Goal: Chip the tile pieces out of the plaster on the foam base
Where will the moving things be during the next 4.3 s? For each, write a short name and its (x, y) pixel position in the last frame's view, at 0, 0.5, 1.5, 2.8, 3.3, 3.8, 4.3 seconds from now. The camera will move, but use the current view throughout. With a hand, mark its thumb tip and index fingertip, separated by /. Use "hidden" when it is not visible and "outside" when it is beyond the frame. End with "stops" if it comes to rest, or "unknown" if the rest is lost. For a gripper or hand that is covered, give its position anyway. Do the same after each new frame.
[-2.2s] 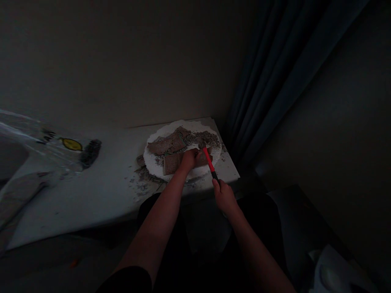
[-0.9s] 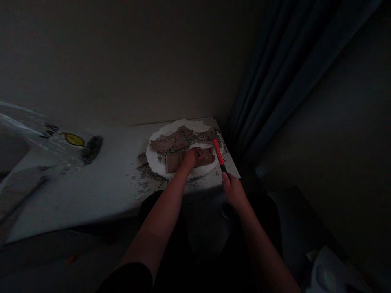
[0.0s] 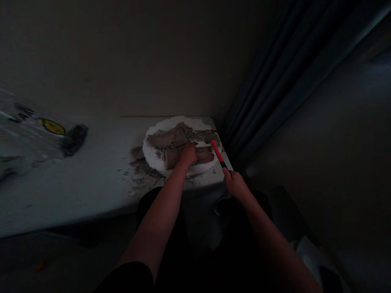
red and black claw hammer: (220, 157) (219, 159) (212, 165) (220, 169) (227, 169) (227, 166) (232, 162)
small metal nail: hidden hidden hidden hidden hidden (171, 148) (199, 145)
left hand: (203, 156)/(197, 144) (202, 159)/(197, 144) (203, 160)/(197, 144) (154, 183)/(152, 181) unknown
right hand: (223, 168)/(223, 180) (222, 171)/(221, 181) (217, 177)/(216, 187) (220, 177)/(219, 189) (220, 178)/(223, 187) (223, 177)/(224, 187) (228, 174)/(228, 183)

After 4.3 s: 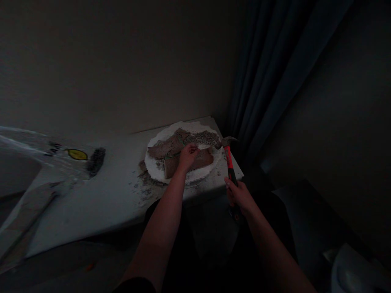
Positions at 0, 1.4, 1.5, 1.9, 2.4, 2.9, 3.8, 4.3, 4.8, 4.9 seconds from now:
red and black claw hammer: (230, 164) (217, 156) (213, 160) (215, 161) (214, 159) (213, 162) (215, 163) (215, 164) (217, 161) (215, 165)
left hand: (199, 150)/(197, 148) (202, 153)/(202, 154) stops
right hand: (224, 177)/(228, 187) (223, 173)/(223, 184) (219, 174)/(220, 185) (218, 177)/(218, 185) (218, 176)/(218, 183) (218, 177)/(218, 184) stops

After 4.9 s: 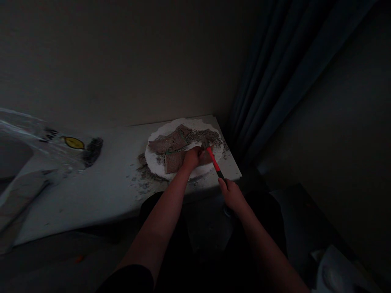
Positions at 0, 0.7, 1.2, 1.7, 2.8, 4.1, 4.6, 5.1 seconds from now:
small metal nail: (201, 151) (201, 151) (194, 147) (148, 156) hidden (202, 148) stops
left hand: (203, 154)/(202, 154) (202, 154)/(201, 152) (194, 152)/(196, 145) (150, 160)/(148, 155) (152, 174)/(150, 171) (203, 150)/(204, 150) (204, 151)/(201, 144) (204, 151)/(201, 144)
right hand: (219, 178)/(219, 185) (219, 179)/(218, 186) (217, 180)/(218, 186) (222, 182)/(221, 190) (218, 184)/(219, 190) (229, 183)/(227, 191) (226, 176)/(224, 186) (222, 177)/(221, 186)

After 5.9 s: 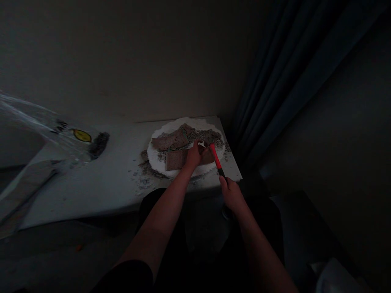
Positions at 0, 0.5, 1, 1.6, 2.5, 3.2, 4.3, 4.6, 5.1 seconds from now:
left hand: (206, 149)/(203, 142) (207, 149)/(205, 150) stops

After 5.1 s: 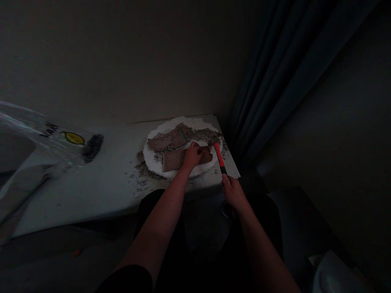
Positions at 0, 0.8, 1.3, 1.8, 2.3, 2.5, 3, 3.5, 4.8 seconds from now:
red and black claw hammer: (221, 161) (220, 163) (221, 166) (218, 161) (218, 160) (215, 161) (216, 159) (214, 159) (210, 166)
small metal nail: (202, 149) (218, 144) (221, 147) (202, 134) (202, 148) (201, 149) (203, 149) hidden hidden
left hand: (204, 151)/(203, 152) (220, 147)/(216, 144) (224, 150)/(219, 148) (204, 137)/(200, 135) (203, 151)/(202, 151) (203, 150)/(203, 151) (203, 150)/(202, 152) (203, 159)/(197, 151) (203, 165)/(194, 147)
right hand: (223, 174)/(221, 185) (223, 175)/(220, 187) (222, 175)/(220, 187) (221, 176)/(219, 186) (221, 175)/(220, 186) (220, 176)/(219, 186) (219, 176)/(218, 185) (217, 176)/(216, 183) (212, 180)/(213, 186)

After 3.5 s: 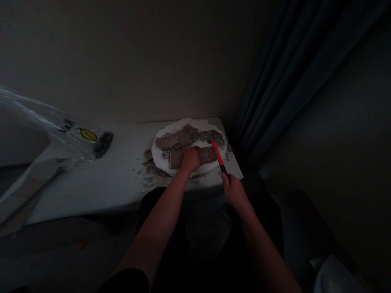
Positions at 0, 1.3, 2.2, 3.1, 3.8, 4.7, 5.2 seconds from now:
red and black claw hammer: (219, 158) (215, 164) (221, 160) (218, 168) (216, 168) (216, 167) (229, 165)
left hand: (208, 158)/(202, 150) (208, 164)/(199, 146) (208, 157)/(202, 149) (152, 164)/(149, 160) (160, 176)/(162, 173) (162, 163)/(163, 161) (208, 148)/(208, 149)
right hand: (222, 174)/(221, 181) (217, 178)/(217, 184) (224, 177)/(223, 184) (221, 181)/(221, 189) (220, 182)/(220, 189) (220, 181)/(220, 190) (233, 179)/(231, 188)

